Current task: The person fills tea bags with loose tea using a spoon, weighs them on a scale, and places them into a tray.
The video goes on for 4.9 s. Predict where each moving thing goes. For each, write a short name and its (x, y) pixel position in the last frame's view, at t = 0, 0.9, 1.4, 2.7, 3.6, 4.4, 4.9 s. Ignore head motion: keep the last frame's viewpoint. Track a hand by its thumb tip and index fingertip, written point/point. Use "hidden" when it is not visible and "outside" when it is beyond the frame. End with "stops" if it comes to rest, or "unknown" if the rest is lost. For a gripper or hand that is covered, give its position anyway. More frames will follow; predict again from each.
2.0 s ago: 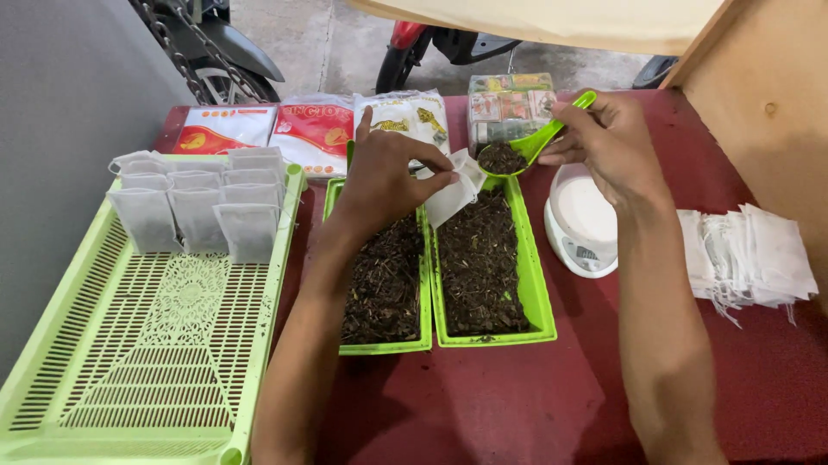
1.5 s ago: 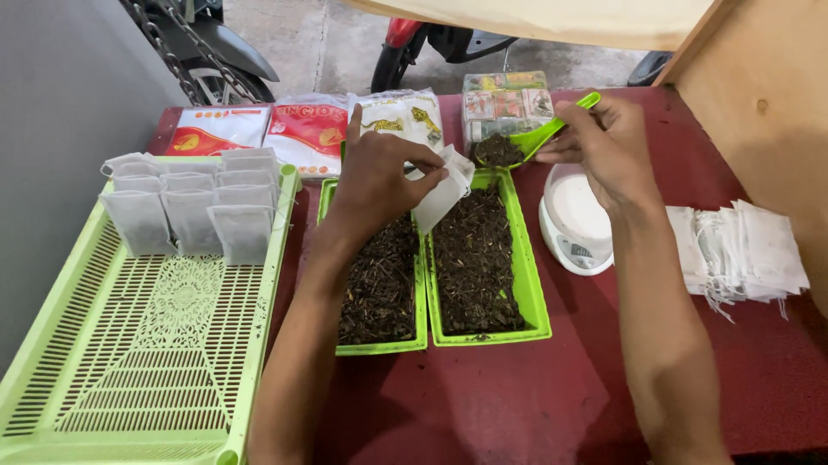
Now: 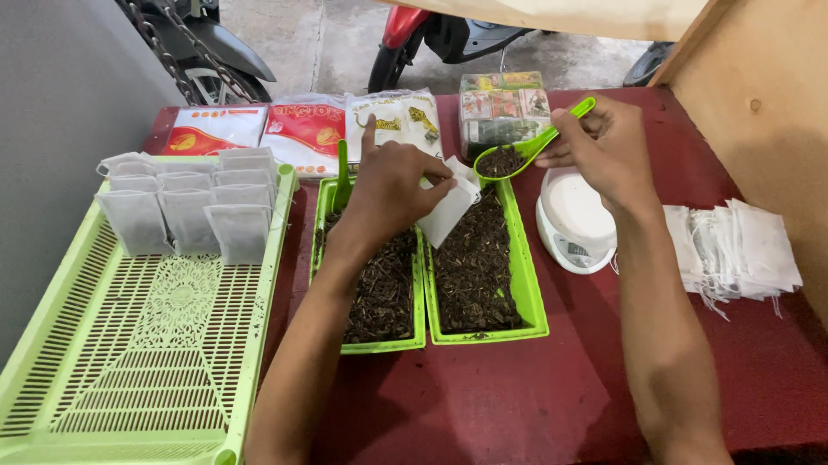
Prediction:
green plastic spoon: (529, 147) (520, 158) (512, 161) (488, 158) (507, 141) (504, 192) (503, 217)
white drawstring tea bag: (450, 204) (467, 218) (467, 216) (477, 200) (463, 191) (428, 170) (433, 175)
left hand: (448, 180)/(455, 176) (469, 192)/(475, 190) (472, 190)/(475, 188) (473, 186)/(473, 183) (456, 172)/(453, 173) (427, 151)/(427, 147) (422, 156)/(425, 150)
right hand: (553, 114)/(551, 123) (535, 136)/(534, 141) (515, 154)/(514, 154) (490, 166)/(497, 163) (521, 136)/(524, 138) (487, 170)/(490, 165) (504, 181)/(513, 179)

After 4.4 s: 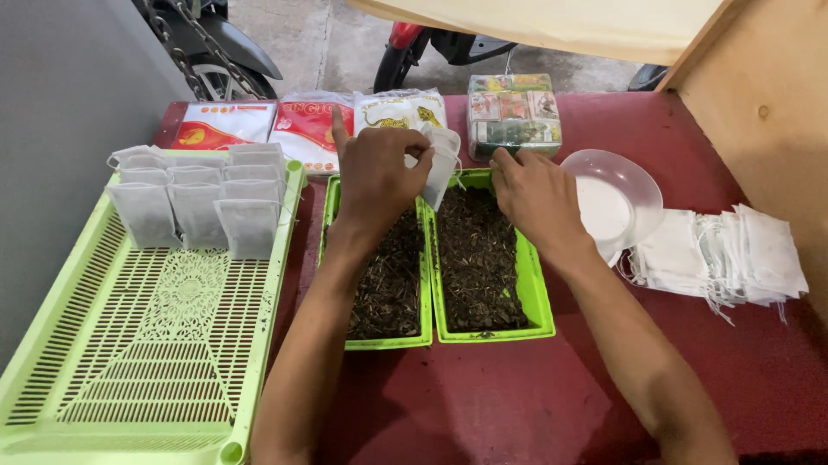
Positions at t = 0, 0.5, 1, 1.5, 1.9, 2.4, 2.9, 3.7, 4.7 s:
green plastic spoon: (514, 192) (512, 217) (509, 206) (495, 210) (489, 208) (486, 207) (489, 202) (493, 197) (494, 193)
right hand: (496, 170)/(499, 165) (514, 181)/(523, 180) (508, 181)/(519, 176) (494, 191)/(498, 195) (491, 190)/(493, 200) (489, 192)/(487, 201) (496, 185)/(494, 191) (504, 173)/(503, 179) (504, 166)/(506, 175)

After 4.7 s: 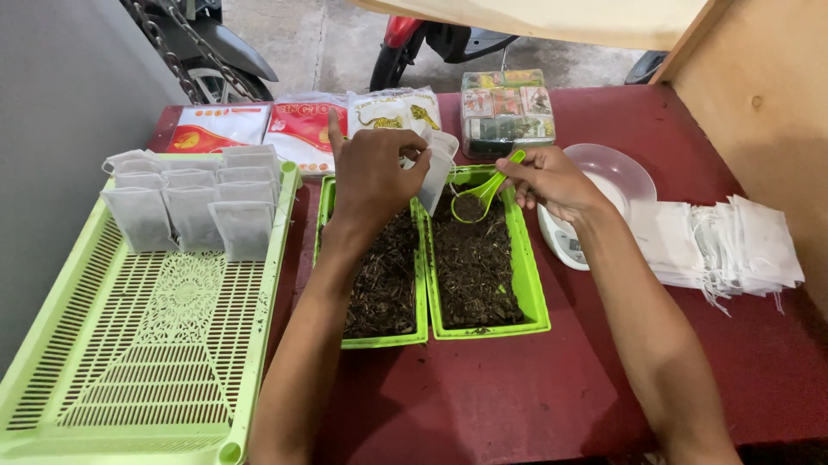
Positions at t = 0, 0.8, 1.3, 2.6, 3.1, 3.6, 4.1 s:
green plastic spoon: (488, 190) (555, 145) (540, 151) (518, 165) (509, 167) (496, 162) (488, 154)
white drawstring tea bag: (436, 171) (446, 178) (468, 198) (477, 214) (482, 213) (478, 186) (478, 186)
left hand: (426, 152)/(426, 145) (437, 165)/(438, 162) (466, 184)/(464, 180) (483, 192)/(483, 190) (485, 186)/(487, 183) (481, 168)/(478, 169) (475, 166)/(475, 161)
right hand: (497, 163)/(499, 172) (579, 117)/(577, 128) (564, 119)/(560, 128) (519, 152)/(520, 158) (509, 155)/(516, 163) (488, 162)/(488, 163) (494, 159)/(498, 158)

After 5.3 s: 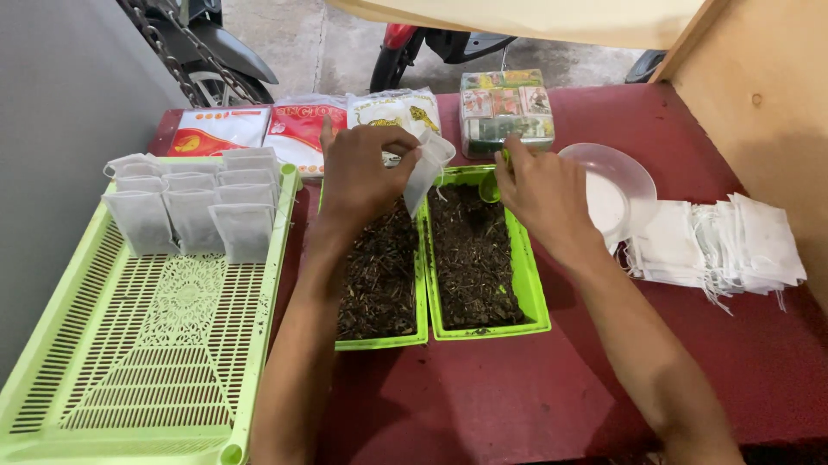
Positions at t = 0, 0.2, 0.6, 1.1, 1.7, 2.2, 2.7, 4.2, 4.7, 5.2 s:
green plastic spoon: (494, 181) (495, 183) (491, 182) (489, 182) (482, 189) (473, 193) (474, 201) (508, 178) (533, 157) (525, 156)
white drawstring tea bag: (427, 168) (427, 172) (435, 176) (436, 177) (430, 162) (430, 173) (430, 173) (443, 182) (461, 193) (470, 213)
left hand: (419, 155)/(426, 150) (418, 150)/(424, 146) (428, 151)/(432, 149) (428, 158)/(431, 152) (414, 146)/(424, 137) (422, 149)/(421, 147) (423, 150)/(419, 147) (433, 162)/(435, 159) (453, 173)/(460, 169) (468, 184)/(476, 178)
right hand: (498, 159)/(511, 151) (500, 164)/(508, 155) (496, 165)/(504, 159) (494, 164)/(505, 161) (488, 174)/(487, 178) (483, 175)/(479, 183) (478, 183)/(477, 193) (518, 147)/(521, 158) (556, 122)/(555, 132) (550, 130)/(545, 143)

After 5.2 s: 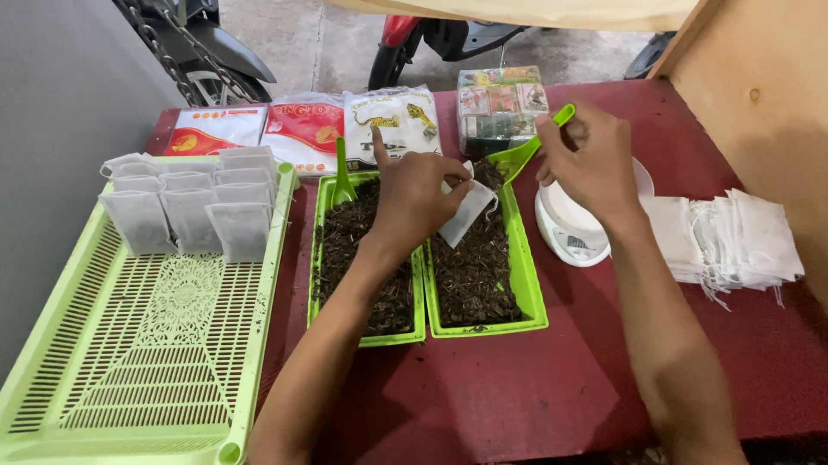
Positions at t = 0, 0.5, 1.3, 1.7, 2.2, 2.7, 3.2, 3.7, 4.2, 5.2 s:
green plastic spoon: (521, 152) (489, 158) (504, 177) (479, 210) stops
white drawstring tea bag: (467, 211) (474, 192) (453, 157) (439, 164) (448, 162) (478, 144) (482, 125) (487, 141) (483, 141) (473, 142)
left hand: (465, 182)/(472, 176) (467, 178)/(465, 174) (442, 135)/(445, 127) (438, 126)/(450, 119) (440, 124)/(455, 121) (469, 151)/(464, 141) (466, 128)/(456, 114) (482, 159)/(473, 122) (487, 149)/(478, 132) (468, 154)/(460, 152)
right hand: (546, 127)/(541, 139) (498, 160)/(492, 153) (521, 159)/(514, 144) (487, 176)/(489, 167) (478, 175)/(473, 164) (498, 145)/(498, 139) (504, 135)/(508, 135) (493, 158)/(496, 136) (504, 140)/(498, 139) (493, 147)/(494, 144)

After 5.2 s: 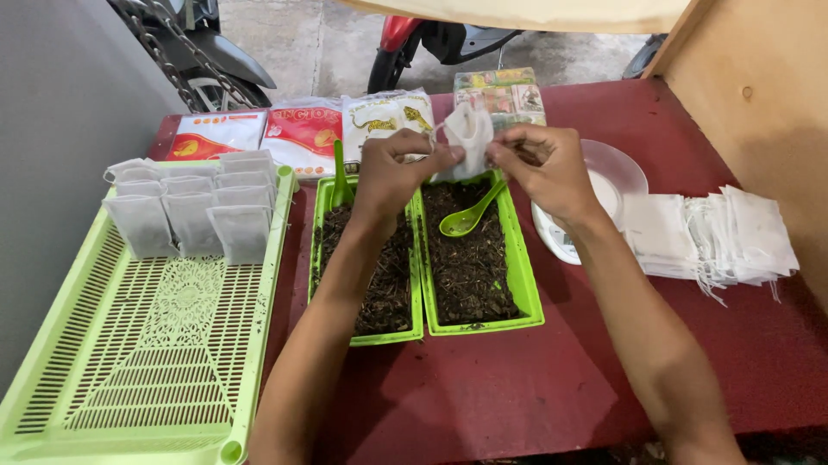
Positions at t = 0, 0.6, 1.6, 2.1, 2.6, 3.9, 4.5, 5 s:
white drawstring tea bag: (466, 142) (468, 146) (461, 151) (464, 159) (474, 165) (482, 128) (471, 146) (481, 132)
left hand: (462, 154)/(454, 152) (457, 148)/(448, 147) (454, 135)/(446, 128) (456, 151)/(454, 141) (460, 148)/(467, 137) (465, 151)/(455, 133) (452, 137)/(446, 136) (482, 171)/(466, 165)

